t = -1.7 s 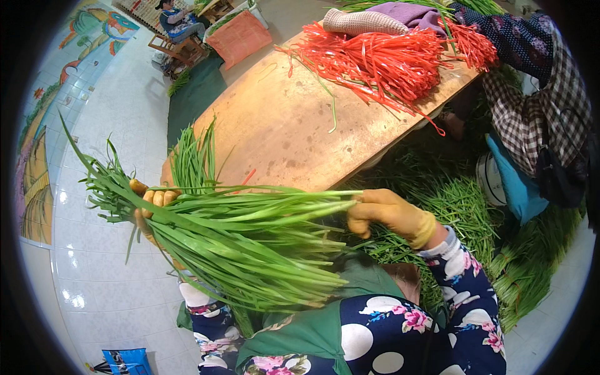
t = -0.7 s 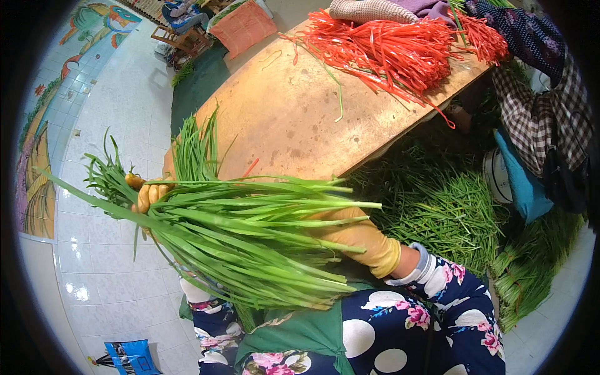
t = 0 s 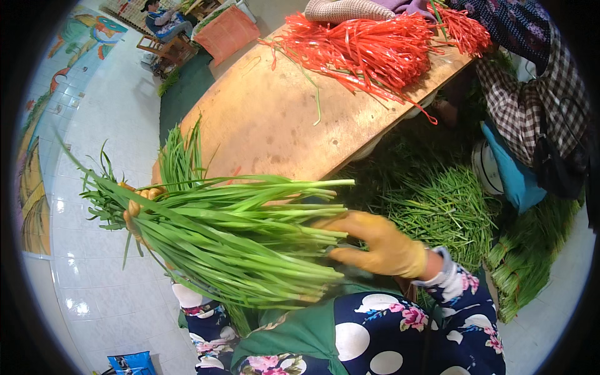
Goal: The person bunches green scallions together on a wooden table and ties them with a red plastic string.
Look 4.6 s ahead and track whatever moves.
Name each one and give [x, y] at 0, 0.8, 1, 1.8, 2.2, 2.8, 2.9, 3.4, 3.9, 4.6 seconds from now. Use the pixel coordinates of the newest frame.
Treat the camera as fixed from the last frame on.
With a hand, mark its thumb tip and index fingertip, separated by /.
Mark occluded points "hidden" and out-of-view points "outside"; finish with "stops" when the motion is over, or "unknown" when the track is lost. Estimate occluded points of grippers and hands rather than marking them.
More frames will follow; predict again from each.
large bunch of green scallions: [225, 234] [225, 238] [225, 239] [223, 236] [208, 240] [199, 254] [198, 254] [194, 259] [203, 245] [253, 161]
single thin scallion stalk: hidden hidden hidden [371, 220] [403, 2] [317, 73] [331, 86] stops
left hand: [125, 215]/[130, 210] [127, 208]/[137, 211] [124, 210]/[137, 215] [121, 209]/[135, 215] [113, 223]/[108, 195] [117, 245]/[108, 215] [118, 248]/[108, 218] [118, 255]/[108, 224] [107, 224]/[119, 229] [211, 133]/[201, 121]
right hand: [337, 251]/[325, 226] [360, 255]/[353, 245] [314, 243]/[322, 228] [424, 215]/[422, 228] [496, 96]/[476, 112] [369, 90]/[380, 95] [386, 98]/[389, 89] [363, 132]/[373, 130] [271, 185]/[265, 183] [328, 239]/[317, 236]

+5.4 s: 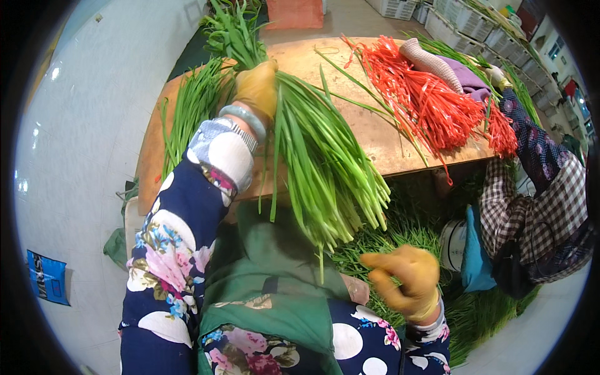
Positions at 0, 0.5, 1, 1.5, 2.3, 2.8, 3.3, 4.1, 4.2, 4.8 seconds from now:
large bunch of green scallions: [309, 136] [321, 132] [324, 132] [335, 127] [337, 124] [335, 115] [324, 117] stops
small bunch of green scallions: hidden hidden hidden hidden hidden hidden hidden [200, 86] [200, 106] [251, 230]
left hand: [269, 61]/[270, 71] [289, 65]/[285, 69] [295, 64]/[290, 72] [302, 65]/[298, 73] [307, 64]/[303, 73] [292, 58]/[276, 69] [272, 139]/[265, 128] [225, 130]/[244, 130] [249, 193]/[266, 189] [338, 289]/[356, 260]
right hand: [364, 273]/[374, 244] [368, 214]/[364, 216] [317, 245]/[337, 240] [366, 198]/[371, 203] [346, 192]/[360, 202] [343, 204]/[345, 181] [313, 227]/[329, 237] [503, 155]/[460, 159] [502, 173]/[463, 174] [392, 290]/[400, 272]

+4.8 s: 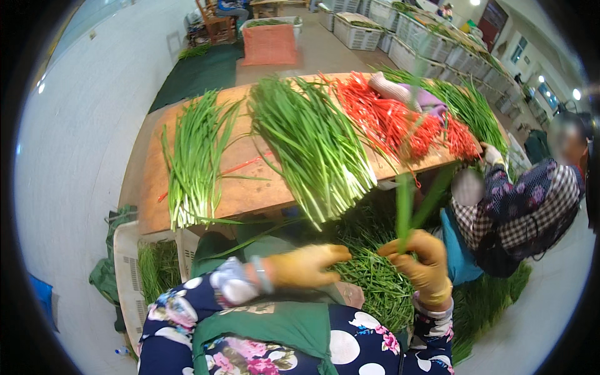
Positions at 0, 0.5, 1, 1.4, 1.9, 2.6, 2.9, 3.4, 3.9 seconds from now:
small bunch of green scallions: [253, 239] [269, 217] [245, 197] [141, 207] [225, 185] [238, 185] [237, 180] [257, 186] [257, 190]
left hand: [336, 284]/[348, 257] [276, 233]/[292, 234] [242, 230]/[251, 237] [133, 235]/[141, 247] [235, 205]/[261, 192] [251, 208]/[266, 211] [253, 207]/[270, 211] [278, 223]/[286, 226] [280, 227]/[286, 225]
right hand: [384, 261]/[388, 246] [309, 276]/[314, 271] [338, 242]/[342, 217] [316, 273]/[315, 287] [314, 167]/[301, 190] [359, 276]/[368, 283] [311, 225]/[326, 229] [296, 245]/[303, 250] [352, 237]/[337, 237]

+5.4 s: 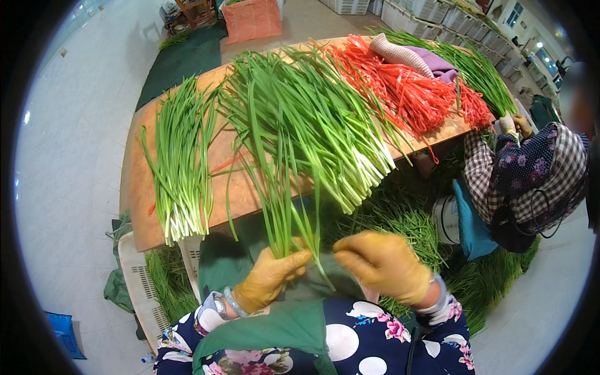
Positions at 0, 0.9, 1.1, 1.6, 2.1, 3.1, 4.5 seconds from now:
small bunch of green scallions: [277, 202] [261, 198] [250, 196] [221, 182] [236, 179] [251, 181] [223, 176]
left hand: [306, 253]/[308, 248] [295, 239]/[304, 237] [274, 227]/[289, 234] [246, 212]/[269, 211] [258, 210]/[282, 211] [277, 209]/[298, 204] [251, 199]/[281, 185]
right hand: [344, 252]/[348, 241] [320, 251]/[319, 255] [366, 254]/[374, 255] [326, 214]/[336, 215] [336, 203]/[353, 206] [353, 254]/[358, 244] [342, 186]/[353, 186]

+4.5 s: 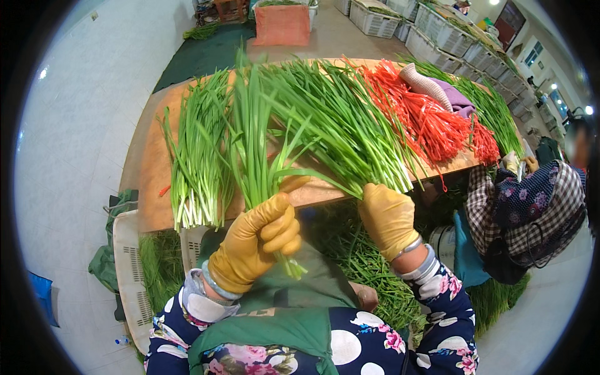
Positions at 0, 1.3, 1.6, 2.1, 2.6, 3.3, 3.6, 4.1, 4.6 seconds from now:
small bunch of green scallions: [257, 169] [246, 138] [283, 172] [278, 169] [293, 175] [290, 174] [288, 176] [285, 167] [272, 155]
left hand: [282, 196]/[311, 187] [263, 169]/[288, 164] [314, 221]/[321, 218] [307, 223]/[315, 213] [316, 214]/[321, 212] [319, 236]/[325, 216] [309, 220]/[316, 209] [303, 208]/[327, 208] [300, 199]/[312, 197]
right hand: [359, 199]/[369, 200] [364, 199]/[377, 208] [342, 244]/[351, 248] [390, 273]/[396, 273] [333, 241]/[341, 247] [363, 265]/[374, 264] [329, 245]/[338, 248] [355, 208]/[378, 211] [370, 207]/[371, 212]

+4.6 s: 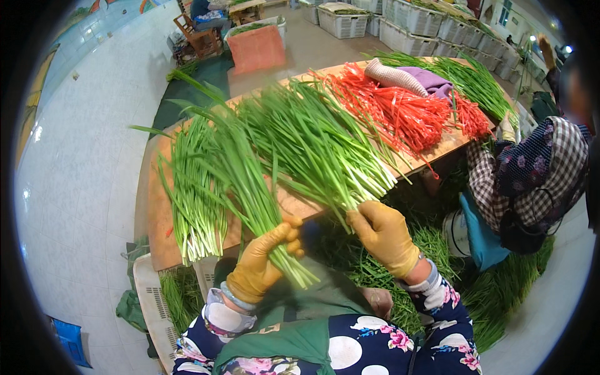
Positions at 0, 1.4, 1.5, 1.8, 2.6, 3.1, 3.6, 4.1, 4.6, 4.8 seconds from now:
small bunch of green scallions: [248, 186] [236, 210] [237, 211] [242, 210] [228, 191] [254, 210] [258, 210] [263, 209] stops
left hand: [282, 220]/[295, 216] [236, 253]/[266, 241] [237, 253]/[269, 239] [239, 249]/[281, 233] [258, 213]/[280, 203] [292, 246]/[297, 240] [303, 250]/[304, 242] [297, 248]/[300, 247] [302, 249]/[302, 246] [303, 250]/[304, 249]
right hand: [352, 215]/[356, 219] [285, 234]/[278, 225] [296, 234]/[289, 227] [430, 246]/[417, 253] [342, 206]/[353, 203] [325, 255]/[319, 269] [322, 257]/[315, 268] [322, 253]/[320, 274] [316, 253]/[321, 248] [313, 258]/[318, 251]

